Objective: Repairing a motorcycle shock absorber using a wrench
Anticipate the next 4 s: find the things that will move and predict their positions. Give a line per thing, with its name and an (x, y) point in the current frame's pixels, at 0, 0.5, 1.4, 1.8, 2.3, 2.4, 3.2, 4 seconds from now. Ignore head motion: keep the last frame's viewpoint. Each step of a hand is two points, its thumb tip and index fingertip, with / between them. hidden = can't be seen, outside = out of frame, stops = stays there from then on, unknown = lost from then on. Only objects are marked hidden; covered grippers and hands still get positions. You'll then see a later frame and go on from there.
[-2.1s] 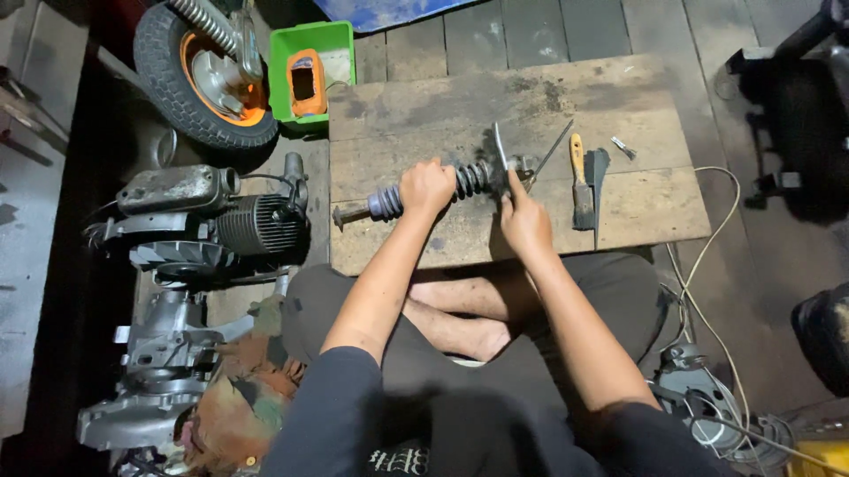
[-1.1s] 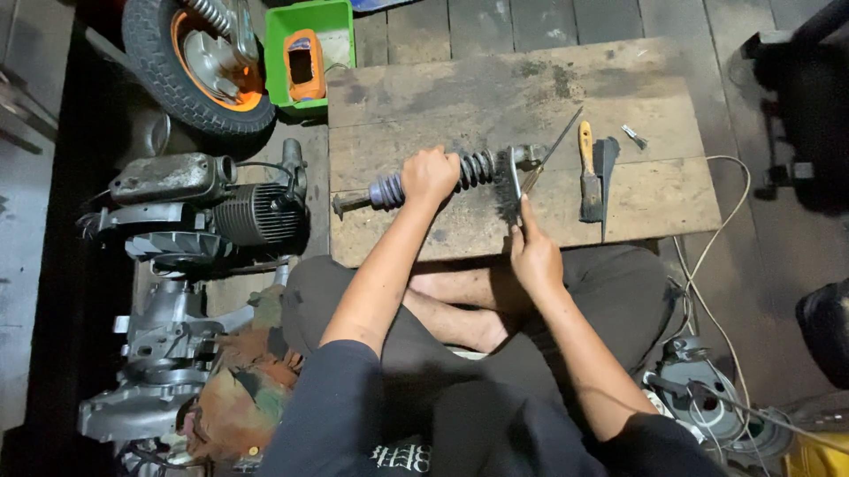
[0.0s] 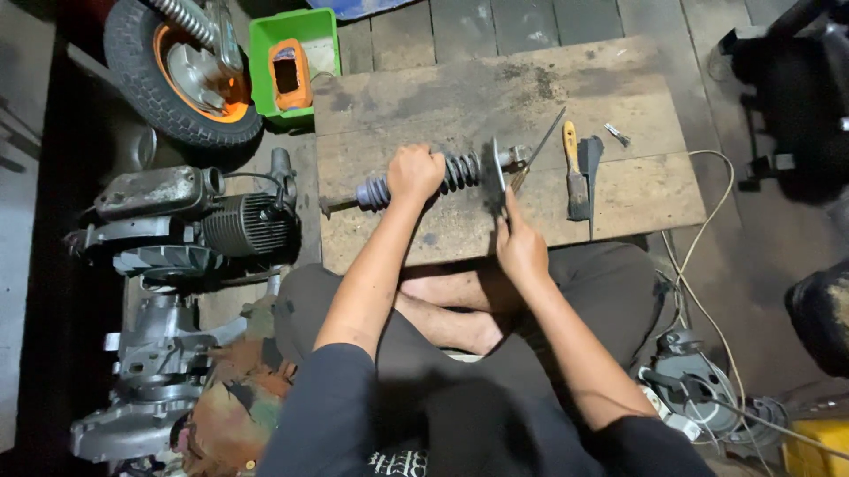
coil spring shock absorber: (424, 180) (424, 178) (418, 165) (418, 164) (419, 166) (418, 167) (420, 175) (422, 177)
wire brush: (499, 180) (497, 159) (495, 182) (493, 132) (484, 129) (485, 128) (500, 179) (497, 163)
left hand: (433, 158)/(429, 159) (434, 155)/(428, 159) (447, 139)/(433, 148) (447, 137)/(435, 148) (448, 138)/(434, 148) (446, 136)/(434, 148) (450, 150)/(435, 158) (451, 151)/(436, 158)
right hand: (503, 224)/(508, 188) (497, 202)/(503, 167) (500, 225)/(505, 191) (495, 176)/(499, 142) (492, 167)/(491, 135) (491, 169)/(492, 136) (506, 220)/(508, 185) (499, 208)/(502, 172)

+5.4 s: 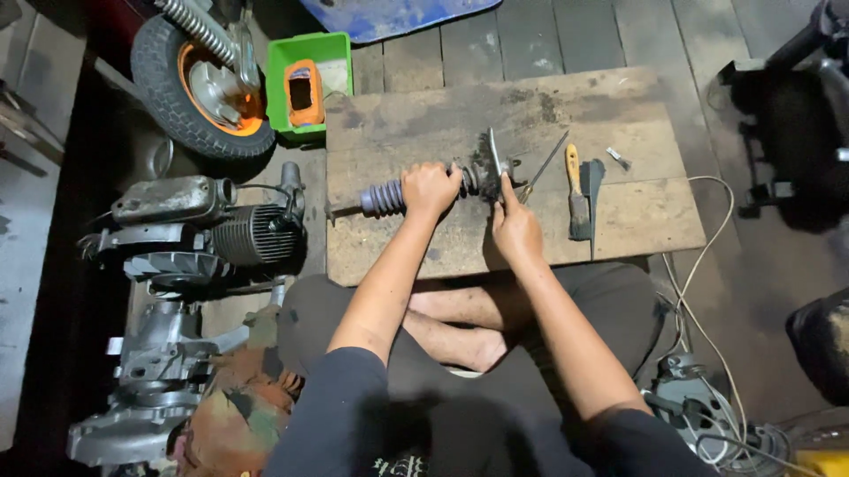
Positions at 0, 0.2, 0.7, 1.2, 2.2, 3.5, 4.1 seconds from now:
wire brush: (495, 167) (500, 198) (496, 181) (495, 171) (502, 191) (492, 172) (490, 160)
right hand: (497, 209)/(502, 174) (501, 238)/(506, 205) (498, 224)/(503, 190) (497, 212)/(501, 177) (504, 232)/(509, 199) (498, 214)/(499, 182) (493, 202)/(496, 169)

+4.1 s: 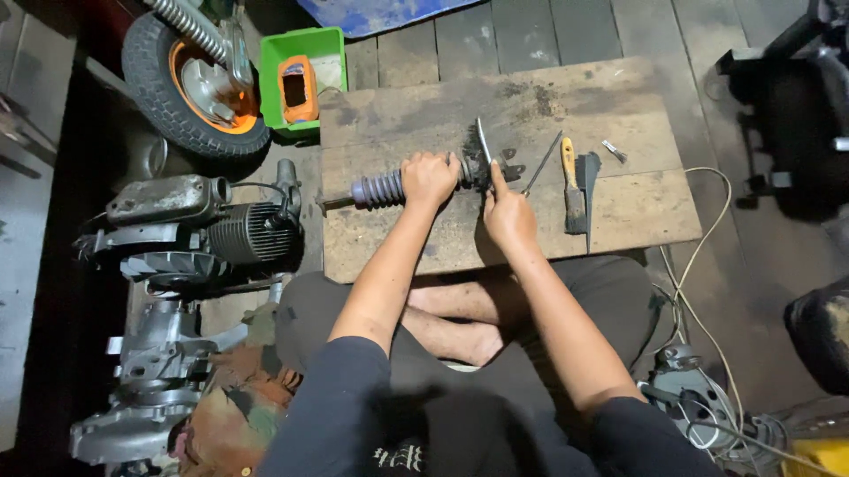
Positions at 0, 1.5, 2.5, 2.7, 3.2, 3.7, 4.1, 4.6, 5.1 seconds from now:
wire brush: (486, 156) (490, 186) (489, 160) (493, 193) (491, 182) (488, 161) (490, 177) (493, 188) (492, 187)
right hand: (489, 198)/(492, 165) (494, 230)/(499, 196) (493, 202)/(496, 170) (494, 236)/(500, 204) (495, 224)/(499, 192) (492, 202)/(496, 169) (493, 218)/(498, 185) (496, 230)/(501, 198) (497, 230)/(500, 196)

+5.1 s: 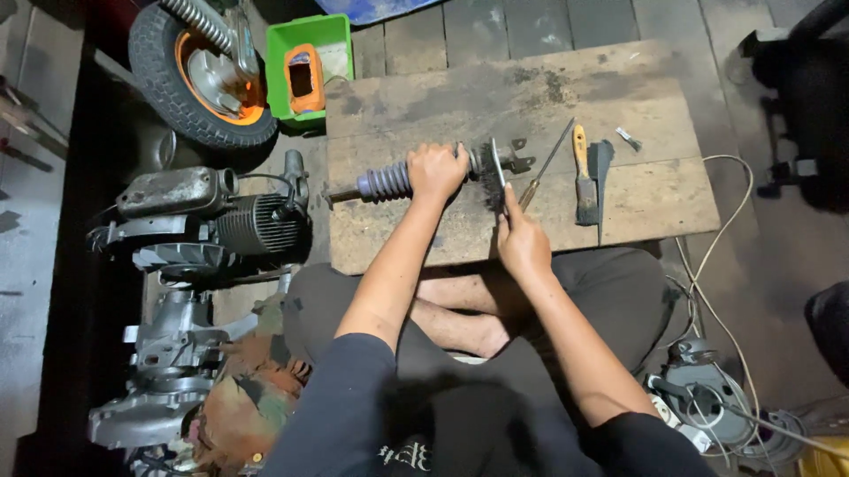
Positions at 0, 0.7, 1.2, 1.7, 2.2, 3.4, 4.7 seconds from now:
wire brush: (497, 178) (498, 177) (499, 184) (497, 175) (496, 151) (498, 154) (500, 177)
right hand: (502, 221)/(506, 187) (501, 222)/(506, 187) (502, 228)/(506, 193) (503, 220)/(507, 185) (499, 195)/(503, 159) (502, 197)/(507, 162) (505, 221)/(509, 187)

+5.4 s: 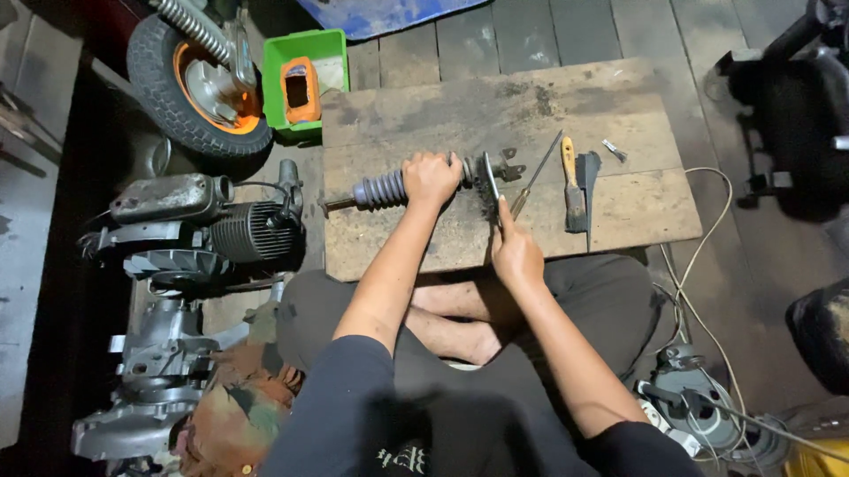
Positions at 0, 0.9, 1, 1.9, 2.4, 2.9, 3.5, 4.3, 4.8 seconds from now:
wire brush: (492, 189) (489, 163) (489, 170) (489, 190) (490, 193) (489, 188) (489, 187) (490, 170) (491, 172)
right hand: (497, 233)/(500, 199) (492, 204)/(495, 171) (493, 212)/(498, 177) (494, 233)/(498, 197) (495, 237)/(498, 202) (495, 231)/(499, 198) (494, 230)/(498, 196) (492, 212)/(497, 179) (495, 214)/(499, 181)

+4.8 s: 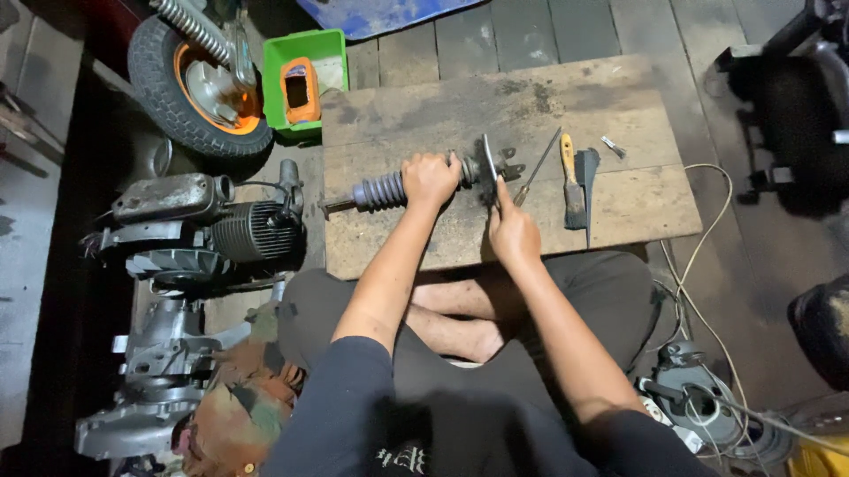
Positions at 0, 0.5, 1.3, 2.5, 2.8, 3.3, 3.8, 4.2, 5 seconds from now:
wire brush: (491, 171) (489, 188) (490, 163) (488, 164) (492, 194) (492, 190) (490, 170) (491, 169) (493, 188)
right hand: (494, 213)/(499, 180) (494, 232)/(497, 196) (493, 203)/(496, 171) (492, 205)/(496, 172) (499, 237)/(502, 204) (497, 232)/(500, 199) (495, 213)/(498, 180) (495, 210)/(499, 178) (498, 229)/(502, 197)

